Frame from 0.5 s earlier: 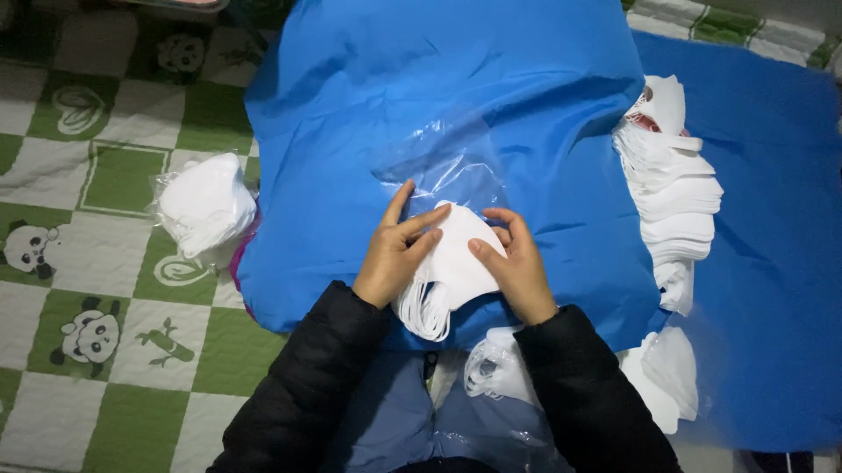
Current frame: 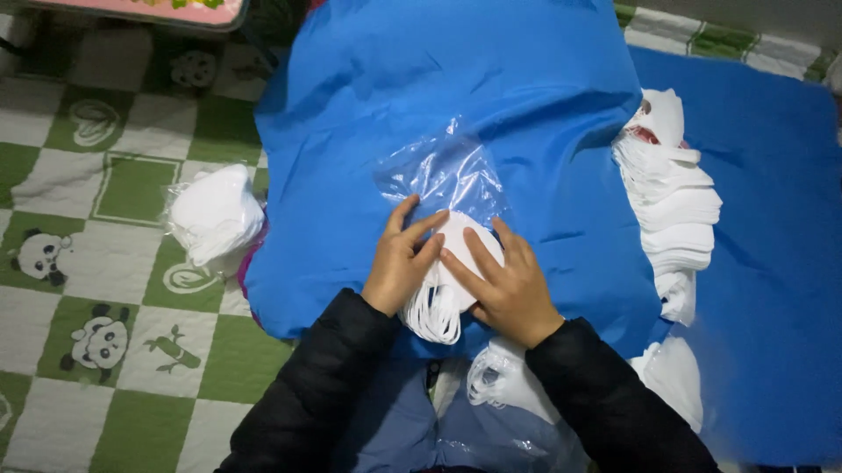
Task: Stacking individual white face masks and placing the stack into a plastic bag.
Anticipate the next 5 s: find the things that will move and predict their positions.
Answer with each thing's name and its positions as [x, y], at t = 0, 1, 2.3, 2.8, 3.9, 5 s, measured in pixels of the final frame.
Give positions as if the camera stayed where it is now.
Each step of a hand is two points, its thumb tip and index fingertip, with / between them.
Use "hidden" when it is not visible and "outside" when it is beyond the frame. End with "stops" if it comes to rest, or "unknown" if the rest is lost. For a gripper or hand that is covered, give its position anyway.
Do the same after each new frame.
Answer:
stack of white face masks: [454, 267] [456, 249] [481, 294] [471, 264] [462, 241] [453, 224]
clear plastic bag: [443, 177] [433, 179] [470, 229] [460, 219] [440, 219] [448, 223]
left hand: [441, 240]/[448, 212] [415, 243]/[394, 217] [430, 283]/[438, 286] [431, 289]/[434, 273] [439, 303]/[442, 274] [444, 319]/[445, 277]
right hand: [456, 287]/[440, 249] [459, 247]/[435, 224] [487, 306]/[465, 258] [473, 261]/[454, 231] [456, 268]/[435, 235] [441, 266]/[424, 229]

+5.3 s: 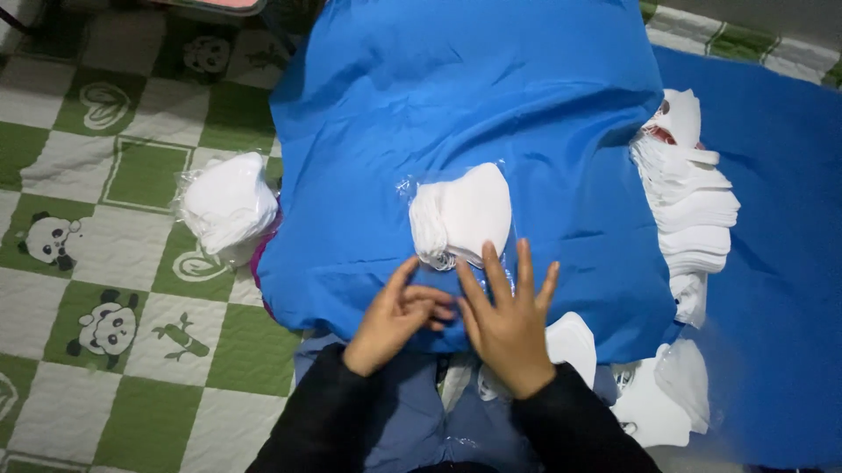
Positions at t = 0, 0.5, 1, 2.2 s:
stack of white face masks: [463, 217] [463, 217] [465, 214] [473, 232]
left hand: [426, 307]/[414, 255] [436, 293]/[444, 278] [431, 238]/[417, 241] [442, 259]/[442, 235]
right hand: [461, 296]/[455, 262] [510, 291]/[495, 265] [508, 252]/[508, 255] [519, 252]/[525, 250]

